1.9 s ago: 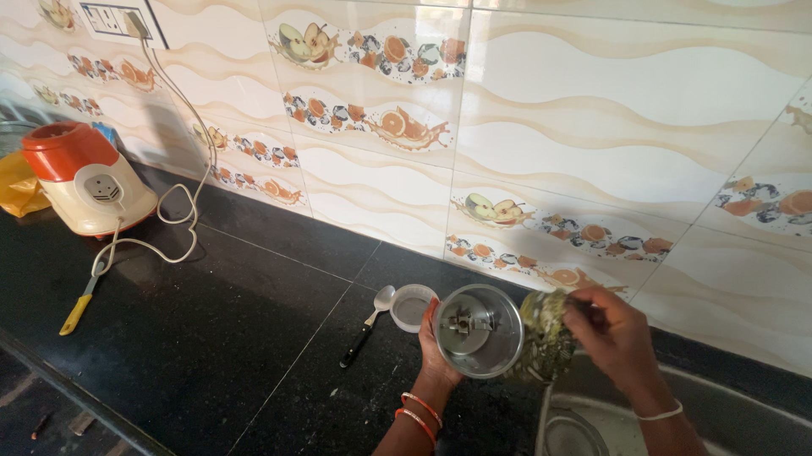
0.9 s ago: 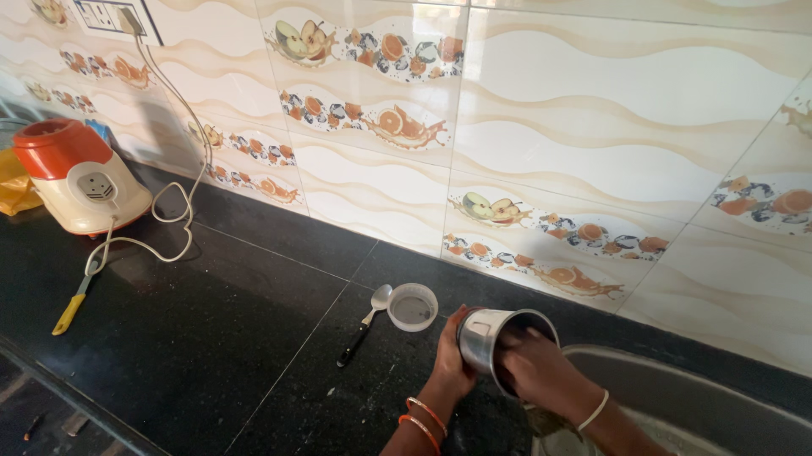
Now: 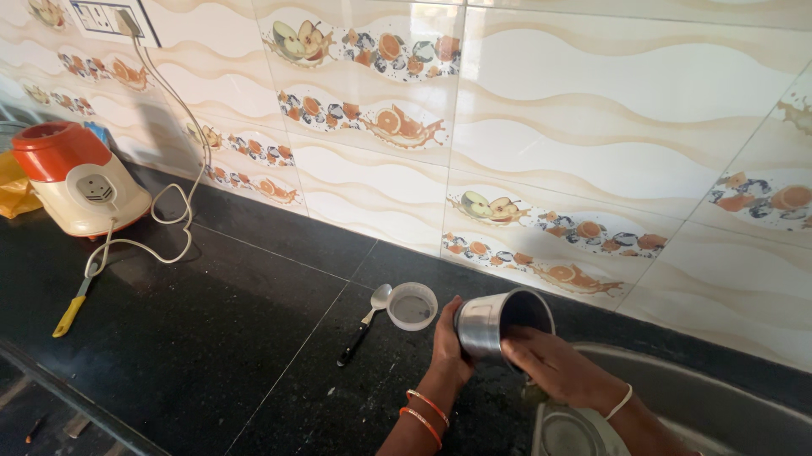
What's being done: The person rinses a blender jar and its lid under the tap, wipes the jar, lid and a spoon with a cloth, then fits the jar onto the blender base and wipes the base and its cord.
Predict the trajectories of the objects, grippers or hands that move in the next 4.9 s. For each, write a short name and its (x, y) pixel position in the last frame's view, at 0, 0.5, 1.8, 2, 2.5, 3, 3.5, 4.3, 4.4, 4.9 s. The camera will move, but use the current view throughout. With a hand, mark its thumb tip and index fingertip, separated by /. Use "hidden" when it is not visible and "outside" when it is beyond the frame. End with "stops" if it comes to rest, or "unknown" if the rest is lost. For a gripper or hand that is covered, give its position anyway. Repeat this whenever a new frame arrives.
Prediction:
steel blender jar: (501, 327) (500, 313) (496, 308) (493, 311) (485, 313) (461, 293) (348, 277) stops
translucent plastic jar lid: (411, 305) (411, 305) (411, 305) (411, 305) (411, 305) (411, 305) (411, 305) (404, 298) (403, 298) (381, 255)
green patterned cloth: (534, 393) (536, 349) (566, 287) (568, 294) (532, 324) (530, 321) (488, 342) (471, 359) stops
left hand: (455, 298)/(478, 303) (462, 302)/(477, 299) (450, 294)/(467, 295) (440, 295)/(466, 293) (436, 299)/(455, 296) (416, 286)/(430, 286) (362, 285)/(360, 279) (342, 301)/(351, 294) (339, 299)/(351, 295) (355, 313)/(340, 269)
right hand: (508, 352)/(499, 340) (517, 322)/(512, 308) (581, 269)/(580, 263) (580, 265)/(578, 263) (531, 302)/(527, 283) (544, 282)/(538, 276) (484, 323)/(485, 308) (422, 331)/(430, 272) (428, 331)/(432, 273) (397, 286)/(428, 233)

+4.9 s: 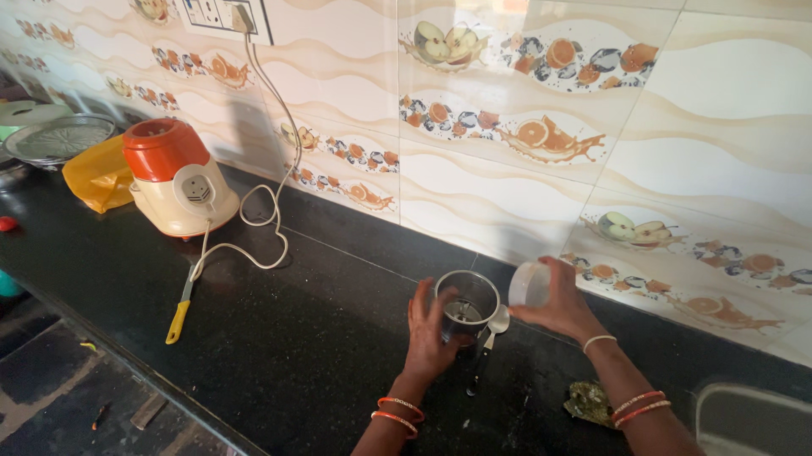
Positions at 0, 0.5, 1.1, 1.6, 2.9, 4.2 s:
steel blender jar: (464, 307) (461, 303) (461, 316) (476, 299) outside hidden
translucent plastic jar lid: (529, 286) (484, 267) (463, 289) (484, 277) hidden hidden
left hand: (468, 342)/(454, 293) (493, 337)/(436, 284) (484, 331)/(440, 287) (496, 318)/(448, 272) outside unknown
right hand: (511, 314)/(542, 257) (467, 291)/(510, 243) (458, 318)/(495, 275) (471, 316)/(507, 255) outside unknown

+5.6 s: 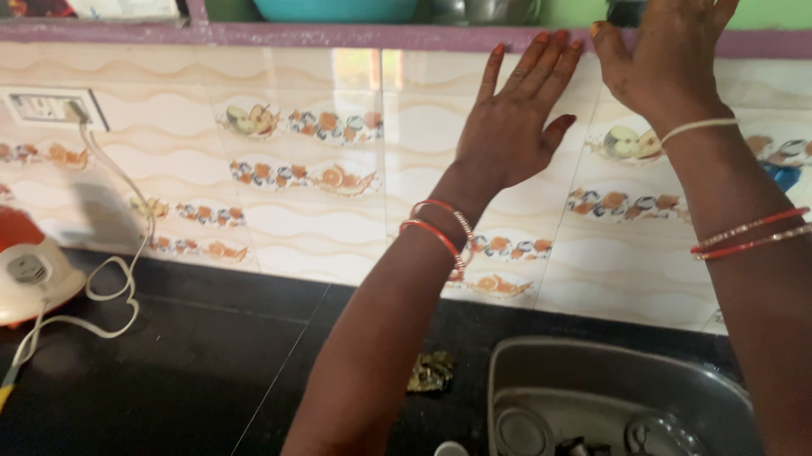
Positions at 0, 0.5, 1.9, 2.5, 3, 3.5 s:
black-handled spoon: hidden hidden (281, 325) (145, 282) outside outside
left hand: (569, 117)/(576, 39) (403, 272)/(400, 238) (293, 352)/(281, 348) (173, 320)/(159, 309) (37, 274)/(16, 256) outside
right hand: (615, 40)/outside (451, 236)/(442, 232) (274, 332)/(285, 335) (135, 262)/(143, 246) outside outside

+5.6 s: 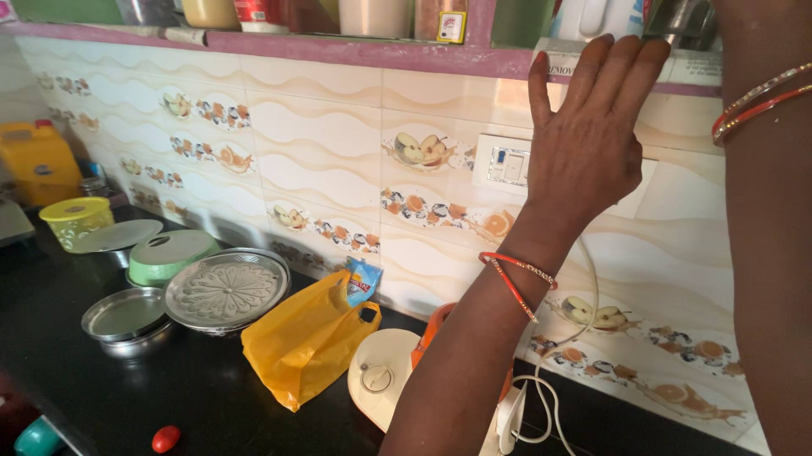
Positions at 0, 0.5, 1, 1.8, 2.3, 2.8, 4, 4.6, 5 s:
white power plug with cord: (602, 200) (602, 200) (602, 200) (602, 200) (614, 183) (613, 185) (646, 296) (604, 451) outside
left hand: (612, 131)/(655, 38) (613, 142)/(657, 41) (611, 148)/(662, 39) (549, 214)/(596, 138) (549, 234)/(542, 196) (555, 232)/(545, 194) (562, 243)/(554, 209) (602, 412)/(606, 369) (595, 451)/(607, 404)

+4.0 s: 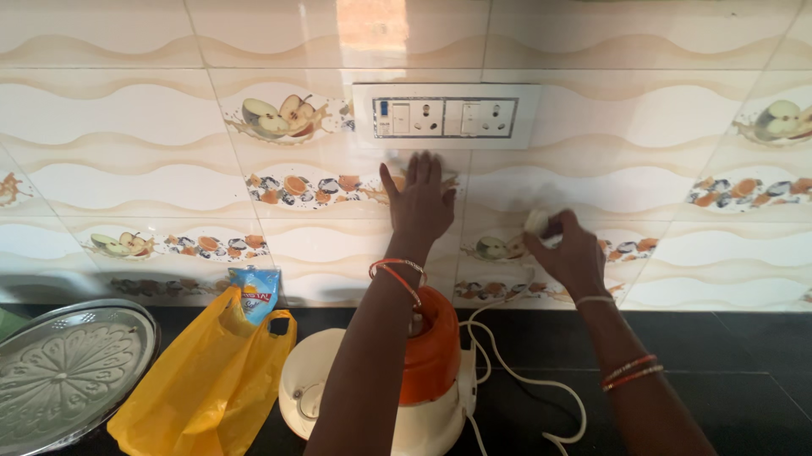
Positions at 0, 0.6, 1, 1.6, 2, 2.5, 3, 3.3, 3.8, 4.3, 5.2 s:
green patterned cloth: hidden hidden hidden outside outside outside outside outside outside outside (773, 381)
white power plug with cord: (537, 224) (529, 370) (535, 394) (575, 434) stops
left hand: (452, 191)/(435, 157) (520, 338)/(513, 296) (522, 373)/(521, 327) (603, 380)/(580, 324) (736, 428)/(699, 360) outside/(808, 385) outside outside outside outside (790, 362)/(789, 343)
right hand: (525, 239)/(549, 229) (530, 379)/(535, 357) (539, 398)/(536, 380) (616, 376)/(629, 339) (742, 427)/(763, 381) outside outside outside outside outside outside/(806, 360)

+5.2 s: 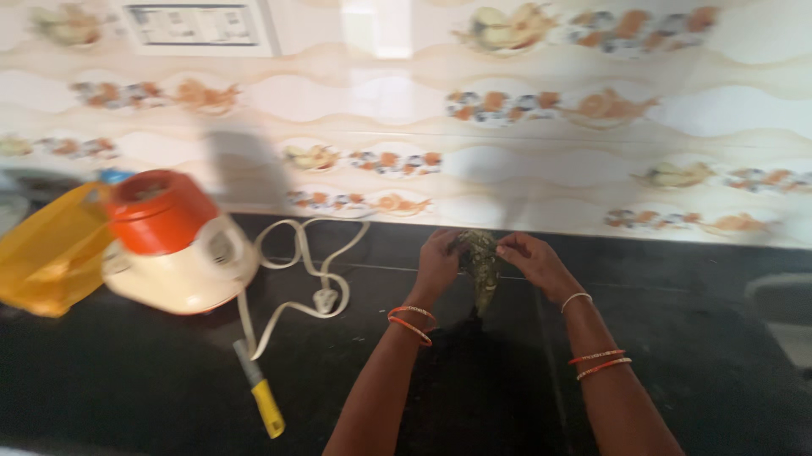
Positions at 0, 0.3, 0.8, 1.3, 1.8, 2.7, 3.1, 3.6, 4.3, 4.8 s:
green patterned cloth: (480, 266) (396, 268) (253, 274) (145, 219) (132, 200) (218, 201) (206, 206) (191, 204) (128, 202) (198, 198)
left hand: (466, 243)/(468, 228) (363, 220)/(361, 214) (156, 219)/(157, 208) (125, 187)/(131, 180) (136, 193)/(155, 182) (134, 189)/(138, 181) (131, 189)/(138, 186) (110, 187)/(138, 186) (90, 206)/(124, 192) (115, 202)/(151, 190)
right hand: (501, 252)/(500, 248) (400, 245)/(398, 237) (252, 241)/(259, 248) (142, 210)/(145, 196) (129, 230)/(119, 215) (196, 165)/(203, 170) (189, 192)/(203, 187) (169, 170)/(182, 167) (145, 213)/(120, 211) (198, 175)/(187, 178)

